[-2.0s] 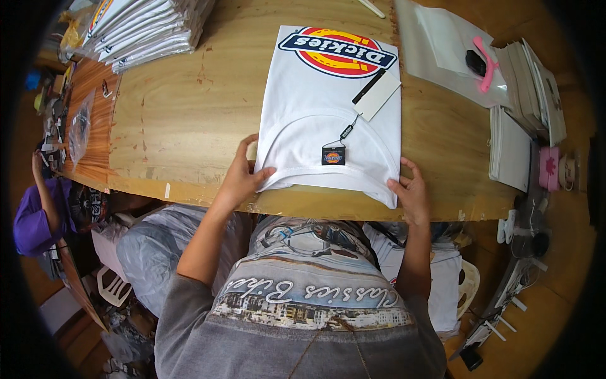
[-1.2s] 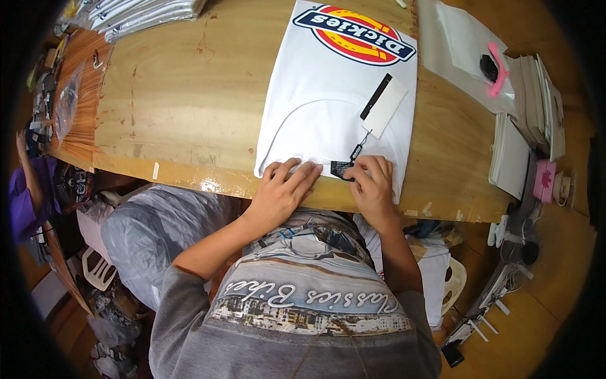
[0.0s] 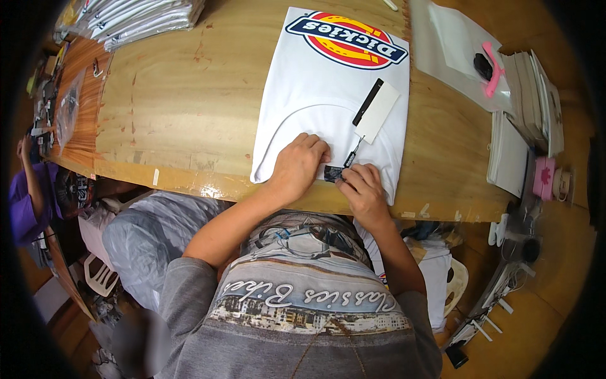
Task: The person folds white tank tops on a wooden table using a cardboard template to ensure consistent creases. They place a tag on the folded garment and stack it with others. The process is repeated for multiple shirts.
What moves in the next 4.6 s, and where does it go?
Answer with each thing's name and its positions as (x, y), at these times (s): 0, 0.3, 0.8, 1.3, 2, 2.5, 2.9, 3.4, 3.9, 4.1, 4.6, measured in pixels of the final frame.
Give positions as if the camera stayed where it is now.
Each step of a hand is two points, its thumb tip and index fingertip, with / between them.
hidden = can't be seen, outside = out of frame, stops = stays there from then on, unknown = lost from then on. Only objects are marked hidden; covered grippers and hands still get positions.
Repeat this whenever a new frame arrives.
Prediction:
white thread snips: (390, 4) (390, 4) (390, 4) (390, 4) (352, 133) (358, 172) (356, 172) (359, 172) (348, 171) stops
right hand: (344, 191)/(343, 183) (343, 191)/(340, 183) (346, 189)/(339, 180) (385, 4)/outside (343, 143)/(340, 133) (344, 173)/(353, 165) (347, 172)/(351, 169) (352, 174)/(363, 168) (345, 174)/(352, 169) stops

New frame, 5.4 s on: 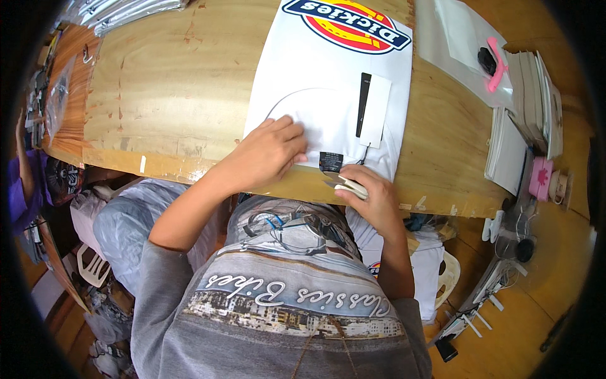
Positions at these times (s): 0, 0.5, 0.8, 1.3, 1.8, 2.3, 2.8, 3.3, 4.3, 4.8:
black and white hang tags: (373, 110) (373, 110) (373, 110) (373, 110) (373, 110) (373, 110) (373, 110) (373, 110) (407, 92) (371, 63)
white thread snips: (347, 185) (336, 184) (372, 175) (333, 150) (308, 161) (344, 163) (329, 165) (389, 148) (455, 177) (455, 177)
left hand: (298, 162)/(296, 153) (298, 184)/(319, 158) (298, 188)/(315, 165) (300, 189)/(314, 166) (296, 187)/(305, 166) (299, 188)/(316, 165) (298, 186)/(317, 164) (298, 185)/(316, 162) (327, 140)/(327, 127) (326, 146)/(334, 129)
right hand: (340, 191)/(346, 175) (339, 191)/(335, 158) (373, 175)/(356, 158) (339, 148)/(333, 141) (329, 158)/(325, 149) (346, 169)/(353, 153) (336, 167)/(344, 160) (384, 145)/(390, 142) (397, 78)/(405, 64) (365, 66)/(394, 55)

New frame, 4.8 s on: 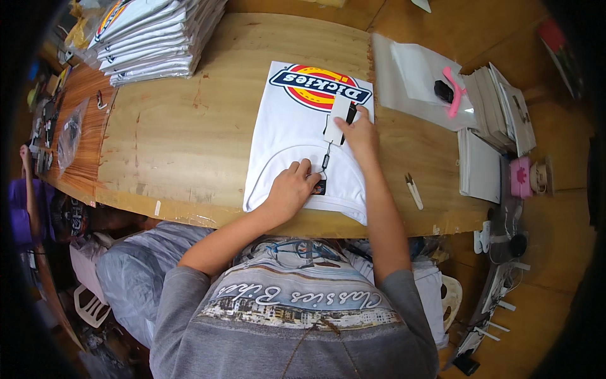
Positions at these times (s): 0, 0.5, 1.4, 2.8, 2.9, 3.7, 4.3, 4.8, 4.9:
black and white hang tags: (339, 119) (334, 112) (311, 95) (319, 97) (320, 97) (319, 105) stops
left hand: (311, 191)/(316, 176) (312, 190)/(313, 171) (305, 111)/(301, 113) (312, 106)/(318, 107) (312, 106)/(320, 108) (287, 209)/(302, 185) (266, 207)/(247, 176) (328, 152)/(317, 146) (329, 150)/(318, 146)
right hand: (336, 122)/(359, 108) (323, 124)/(351, 92) (347, 105)/(344, 100) (338, 92)/(333, 80) (335, 98)/(327, 85) (324, 154)/(324, 131) (355, 212)/(346, 197) (337, 149)/(334, 136) (333, 148)/(329, 136)

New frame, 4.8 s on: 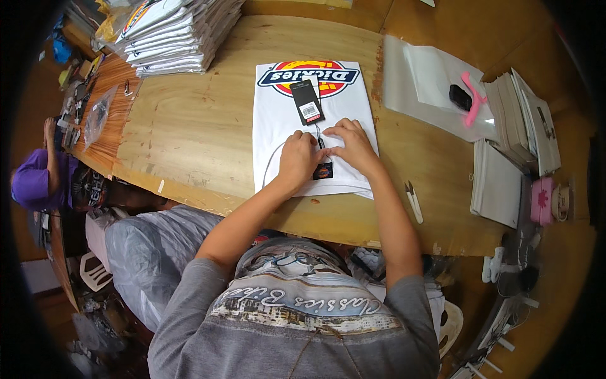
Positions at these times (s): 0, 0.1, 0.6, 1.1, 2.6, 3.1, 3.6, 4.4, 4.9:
black and white hang tags: (307, 101) (307, 101) (307, 101) (307, 101) (307, 101) (307, 101) (307, 101) (307, 101) (320, 111)
left hand: (321, 151)/(311, 145) (323, 150)/(312, 145) (322, 153)/(314, 137) (320, 146)/(306, 131) (319, 140)/(304, 132) (318, 141)/(306, 132) (320, 140)/(306, 132) (277, 186)/(249, 167) (336, 197)/(326, 189)
right hand: (331, 149)/(329, 136) (327, 149)/(324, 135) (328, 146)/(327, 138) (326, 144)/(326, 138) (324, 155)/(321, 138) (325, 154)/(322, 139) (326, 155)/(322, 137) (364, 215)/(354, 205) (354, 179)/(362, 162)

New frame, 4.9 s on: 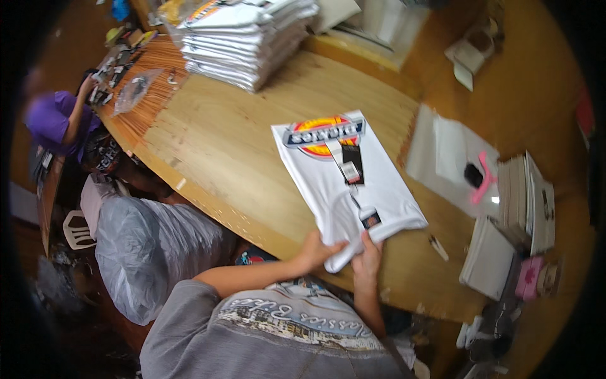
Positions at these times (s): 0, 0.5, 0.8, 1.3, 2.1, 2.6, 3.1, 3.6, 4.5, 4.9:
folded white Dickies tank top: (347, 180) outside (253, 6) (240, 2) stops
black and white hang tags: (348, 163) outside (260, 3) hidden hidden hidden hidden hidden hidden hidden
white Dickies tank top: hidden hidden hidden outside (355, 362) (356, 369) outside outside outside outside
left hand: (344, 243)/(336, 233) (275, 204)/(267, 184) (227, 174)/(220, 163) (251, 202)/(251, 192) (296, 318)/(304, 315) (298, 307)/(308, 306) outside outside (376, 343)/(385, 336) outside
right hand: (362, 231)/(373, 217) (334, 30)/(349, 20) (285, 7)/outside (329, 237)/(326, 230) (305, 329)/(300, 335) (303, 330)/(301, 330) outside outside unknown

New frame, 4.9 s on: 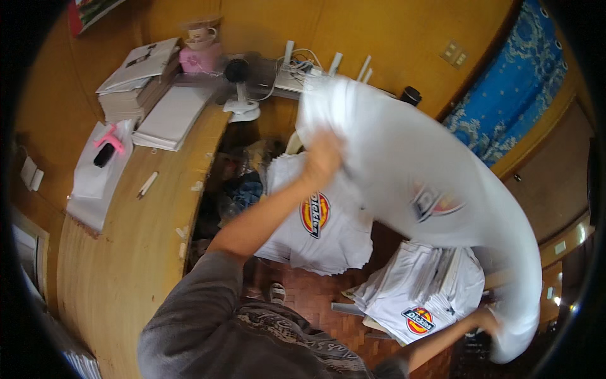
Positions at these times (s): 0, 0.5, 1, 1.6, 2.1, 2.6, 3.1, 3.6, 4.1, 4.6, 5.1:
white thread snips: (148, 185) (148, 185) (148, 185) (148, 185) (148, 185) (148, 185) (149, 186) (143, 164) stops
white Dickies tank top: (426, 180) (334, 286) (196, 311) outside hidden (123, 329) (124, 306) (137, 298) (155, 299) (155, 299) (162, 302)
left hand: (324, 155)/(331, 145) (235, 235)/(231, 224) unknown
right hand: (478, 288)/(482, 284) (488, 259)/(489, 254) (423, 104)/(418, 95) (234, 21)/(228, 18) outside (218, 162)/(209, 165) (163, 174)/(160, 168) (152, 182)/(160, 177) (132, 156)/(130, 150) (121, 195)/(114, 187) (123, 194)/(116, 185)

